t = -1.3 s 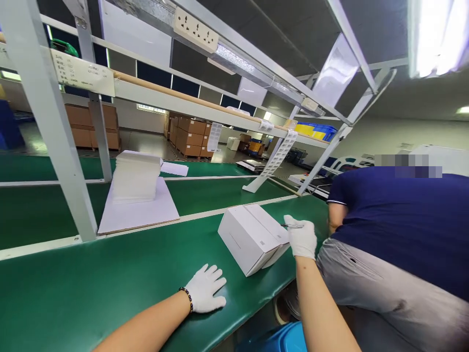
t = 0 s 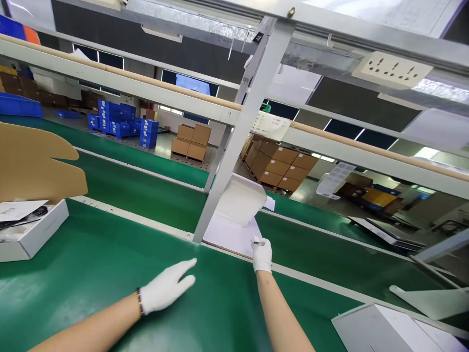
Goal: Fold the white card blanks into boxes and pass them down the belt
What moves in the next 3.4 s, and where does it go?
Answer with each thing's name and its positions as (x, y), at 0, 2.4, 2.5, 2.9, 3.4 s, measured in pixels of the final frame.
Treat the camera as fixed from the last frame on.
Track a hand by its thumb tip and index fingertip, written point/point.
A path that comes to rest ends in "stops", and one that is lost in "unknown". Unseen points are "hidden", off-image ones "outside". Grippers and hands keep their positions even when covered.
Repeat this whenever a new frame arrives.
black pen: hidden (261, 216) (263, 215) outside (204, 340)
white cardboard box: (29, 227) outside outside outside outside
white foam sheet: hidden (248, 207) (247, 209) (238, 301) (190, 313)
left hand: (193, 276)/(195, 260) (54, 238)/(58, 220) (54, 238)/(58, 220) (139, 306)/(151, 287) (182, 303)/(188, 266)

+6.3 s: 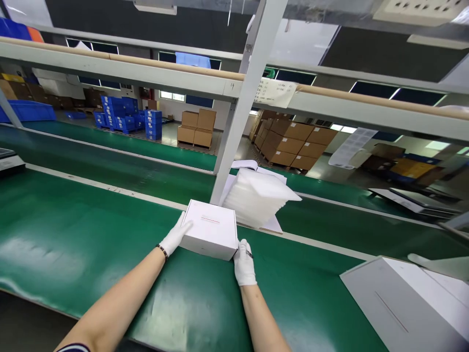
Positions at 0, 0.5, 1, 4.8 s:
black pen: (249, 254) (282, 325) (284, 246) (233, 272)
white cardboard box: (210, 230) (208, 282) (223, 299) (391, 311)
left hand: (189, 223)/(184, 212) (197, 255)/(204, 256) (208, 259)/(220, 283) (197, 239)/(190, 217)
right hand: (239, 242)/(236, 243) (279, 305)/(261, 292) (258, 237)/(268, 256) (231, 252)/(240, 242)

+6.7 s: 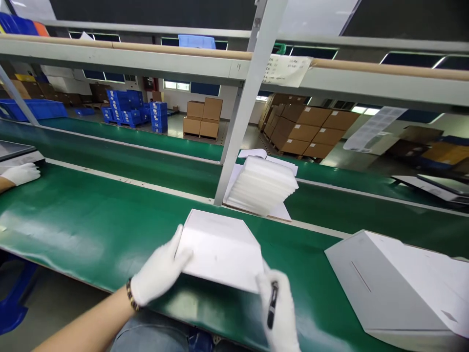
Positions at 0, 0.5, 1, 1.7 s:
black pen: (272, 304) (257, 216) (249, 249) (235, 302)
white cardboard box: (221, 251) (221, 211) (219, 257) (215, 234)
left hand: (191, 245)/(186, 223) (198, 192)/(195, 184) (195, 239)/(190, 214) (211, 238)/(195, 217)
right hand: (254, 266)/(261, 275) (253, 209)/(257, 215) unknown

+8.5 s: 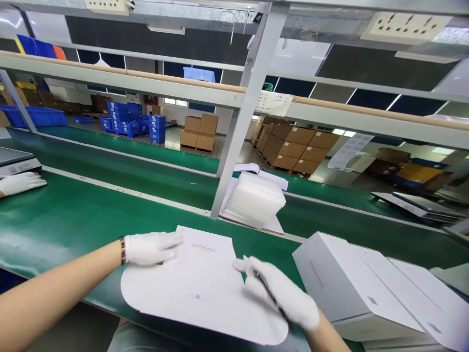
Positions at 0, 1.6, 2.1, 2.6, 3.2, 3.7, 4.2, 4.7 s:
black pen: (268, 291) (255, 270) (260, 308) (273, 230) (271, 232) (314, 244) (334, 282) (223, 241)
white cardboard box: (204, 279) (202, 248) (209, 264) (224, 276) (225, 277) (229, 280) (263, 266) (299, 251)
left hand: (179, 259)/(185, 247) (178, 230)/(176, 219) (201, 231)/(203, 222) (198, 260)/(211, 247) (199, 259)/(212, 248) (203, 303)/(209, 248) unknown
right hand: (247, 277)/(250, 274) (246, 248)/(242, 256) (255, 293)/(252, 287) (254, 223)/(257, 240) (251, 226)/(258, 244) (297, 230)/(288, 242) (303, 252)/(285, 248) (223, 232)/(220, 222)

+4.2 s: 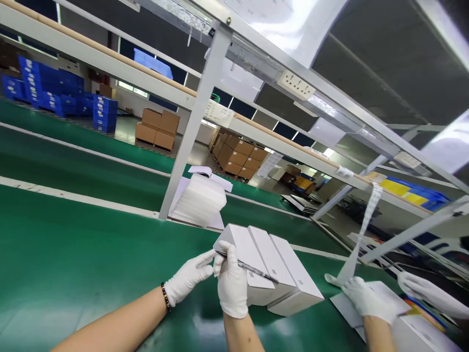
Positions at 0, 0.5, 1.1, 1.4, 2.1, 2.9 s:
black pen: (248, 267) (166, 245) (150, 246) (155, 239) (146, 245) (147, 244)
white cardboard box: (201, 263) (230, 244) stops
right hand: (230, 246)/(218, 244) (166, 235)/(166, 224) (152, 252)/(149, 251) (158, 247)/(152, 251) (152, 252)/(145, 254) (153, 253)/(146, 254)

